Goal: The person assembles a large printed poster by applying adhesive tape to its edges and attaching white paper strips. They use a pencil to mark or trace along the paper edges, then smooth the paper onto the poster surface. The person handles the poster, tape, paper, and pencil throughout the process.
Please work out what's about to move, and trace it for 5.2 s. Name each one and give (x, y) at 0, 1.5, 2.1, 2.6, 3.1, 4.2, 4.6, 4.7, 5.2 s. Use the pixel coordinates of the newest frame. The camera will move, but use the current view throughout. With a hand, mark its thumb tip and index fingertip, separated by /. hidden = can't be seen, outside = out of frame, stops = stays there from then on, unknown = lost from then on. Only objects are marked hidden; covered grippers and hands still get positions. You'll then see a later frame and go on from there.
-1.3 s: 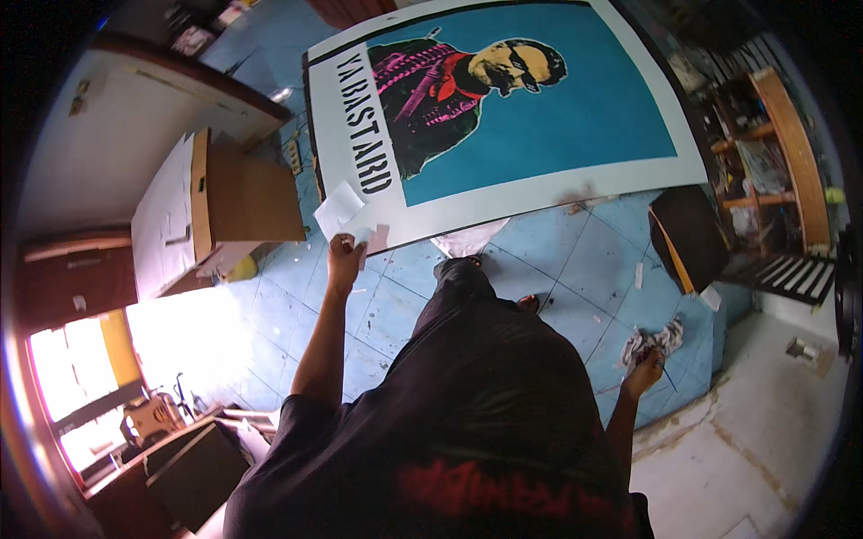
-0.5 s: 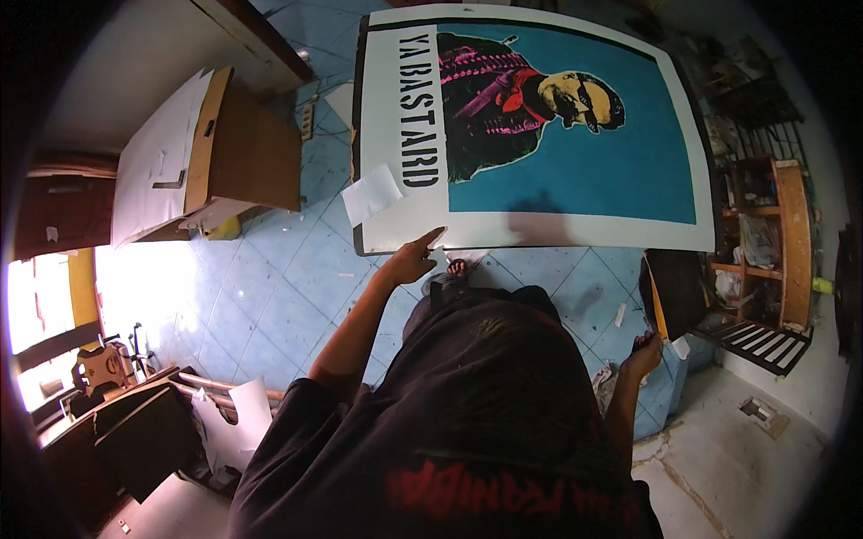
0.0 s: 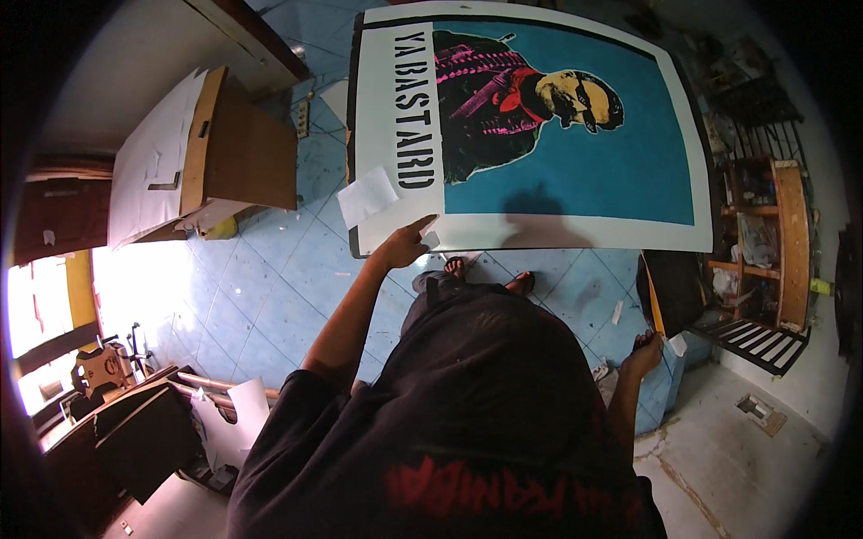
wide white paper sheet: (367, 197) (367, 197) (367, 197) (367, 197) (367, 197) (367, 197) (367, 197) (374, 191) (373, 224)
narrow white paper strip: (430, 239) (403, 237) (478, 243) (644, 305) (683, 289) (684, 238) (664, 252) (653, 270) (640, 303)
thin blue paintbrush: (661, 353) (645, 372) (647, 399) (705, 350) (702, 293) (704, 274) (676, 289) (667, 307) (651, 338)
left hand: (426, 248)/(434, 213) (396, 242)/(393, 245) (473, 252)/(468, 252) (643, 303)/(637, 298) (681, 290)/(679, 286) (474, 278)/(460, 256) (354, 215)/(326, 219) (361, 215)/(341, 217) (359, 197)/(362, 198)
right hand: (661, 333)/(653, 331) (648, 357)/(640, 356) (652, 380)/(646, 376) (703, 349)/(699, 342) (692, 304)/(697, 291) (686, 252)/(691, 240) (664, 268)/(673, 258) (653, 284)/(661, 275) (637, 319)/(649, 312)

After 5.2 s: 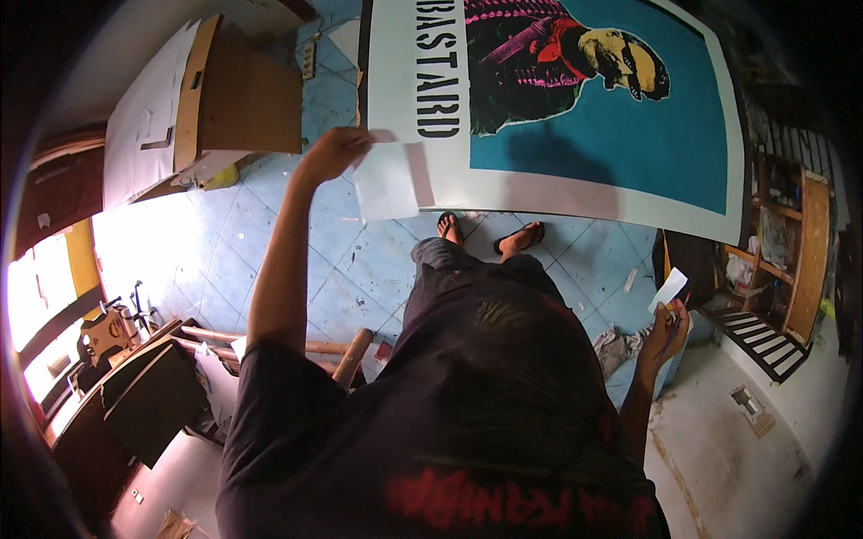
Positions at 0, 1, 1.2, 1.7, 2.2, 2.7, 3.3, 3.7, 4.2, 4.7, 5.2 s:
wide white paper sheet: (387, 181) (447, 188) (447, 190) (446, 189) (448, 190) (442, 192) (448, 190) stops
narrow white paper strip: (667, 290) (661, 304) (662, 303) (643, 261) (557, 130) (529, 92) (517, 101) stops
thin blue paintbrush: (673, 327) (666, 340) (667, 339) (651, 296) (587, 165) (564, 121) (553, 116) (565, 182) (547, 222) (546, 218) (544, 211)
left hand: (369, 146)/(372, 147) (453, 203)/(453, 164) (453, 204)/(454, 165) stops
right hand: (662, 306)/(674, 300) (656, 319)/(666, 313) (656, 319)/(667, 313) (639, 279)/(651, 269) (573, 150)/(574, 136) (542, 109)/(547, 96) (538, 102)/(541, 91) (549, 164)/(549, 153) (535, 201)/(530, 193) (535, 198)/(529, 182) (533, 195)/(528, 192)

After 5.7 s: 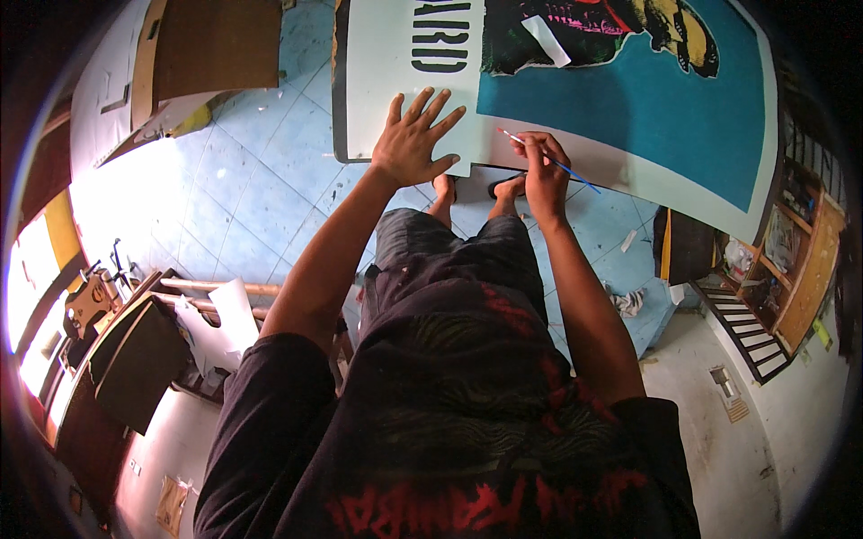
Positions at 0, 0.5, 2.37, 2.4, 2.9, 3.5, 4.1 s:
wide white paper sheet: (452, 143) (452, 145) (452, 152) (452, 152) (450, 145) (462, 125) (714, 203)
thin blue paintbrush: (550, 160) (516, 174) (519, 187) (519, 187) (596, 212) (625, 337) (688, 371)
left hand: (455, 156)/(463, 108) (455, 157)/(463, 108) (456, 163)/(464, 114) (456, 164)/(464, 114) (445, 180)/(459, 109) (452, 144)/(472, 96) (699, 218)/(725, 203)
right hand: (528, 139)/(517, 139) (490, 169)/(494, 164) (491, 180)/(492, 174) (491, 180)/(492, 174) (572, 188)/(575, 187) (624, 318)/(625, 319) (692, 353)/(692, 352)

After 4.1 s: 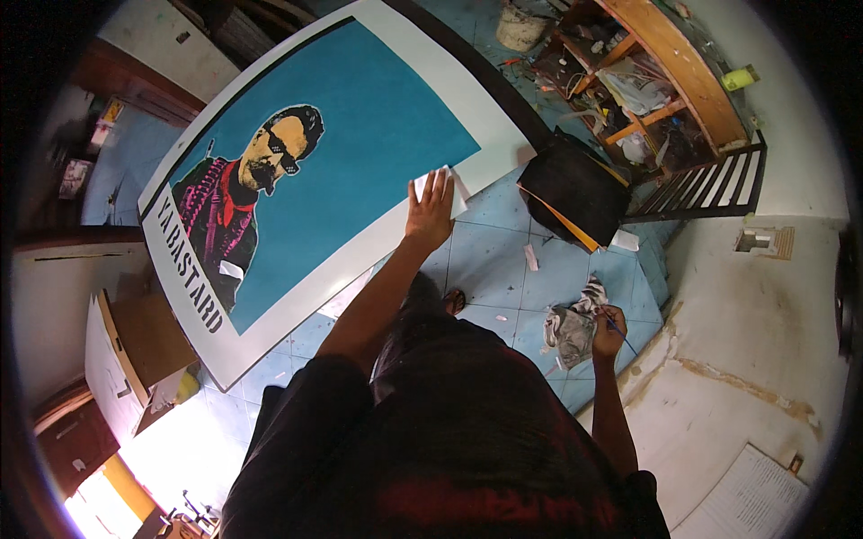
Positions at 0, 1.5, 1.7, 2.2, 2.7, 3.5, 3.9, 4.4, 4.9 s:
wide white paper sheet: (442, 193) (457, 175) (457, 175) (456, 175) (459, 183) stops
thin blue paintbrush: (615, 329) (615, 166) (613, 164) (612, 162) (611, 161) (612, 162) (611, 163) (610, 156) (536, 122)
left hand: (450, 218)/(448, 178) (484, 205)/(468, 165) (485, 205)/(469, 165) (478, 203)/(469, 168) (478, 207)/(475, 175) (491, 211)/(480, 176) unknown
right hand: (599, 310)/(600, 308) (610, 167)/(608, 163) (608, 166)/(607, 163) (606, 162)/(605, 162) (603, 162)/(603, 160) (606, 162)/(604, 161) (606, 163)/(604, 162) (599, 153)/(595, 151) (517, 128)/(511, 113)

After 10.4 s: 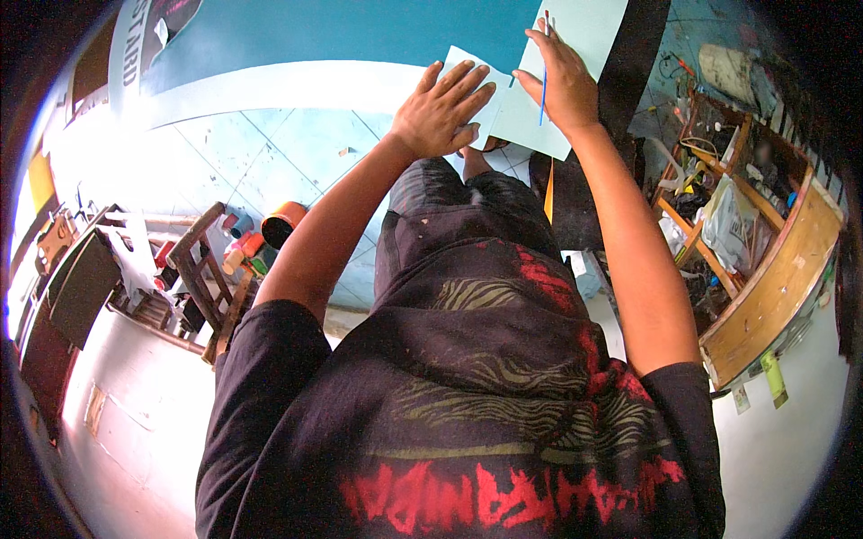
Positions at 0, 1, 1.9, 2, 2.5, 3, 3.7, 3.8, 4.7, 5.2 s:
wide white paper sheet: (477, 92) hidden (477, 90) (475, 89) (471, 86) (435, 77) (413, 78) (406, 77) (273, 256) (280, 249)
thin blue paintbrush: (545, 71) (547, 71) (576, 78) (578, 82) (653, 190) (641, 227) (646, 239) (646, 238) (578, 216) (515, 157)
right hand: (517, 67)/(529, 27) (518, 68)/(530, 28) (548, 63)/(563, 32) (553, 68)/(568, 37) (643, 167)/(663, 145) (627, 220)/(648, 204) (638, 228)/(658, 213) (636, 229)/(656, 214) (568, 197)/(577, 179) (501, 154)/(497, 129)

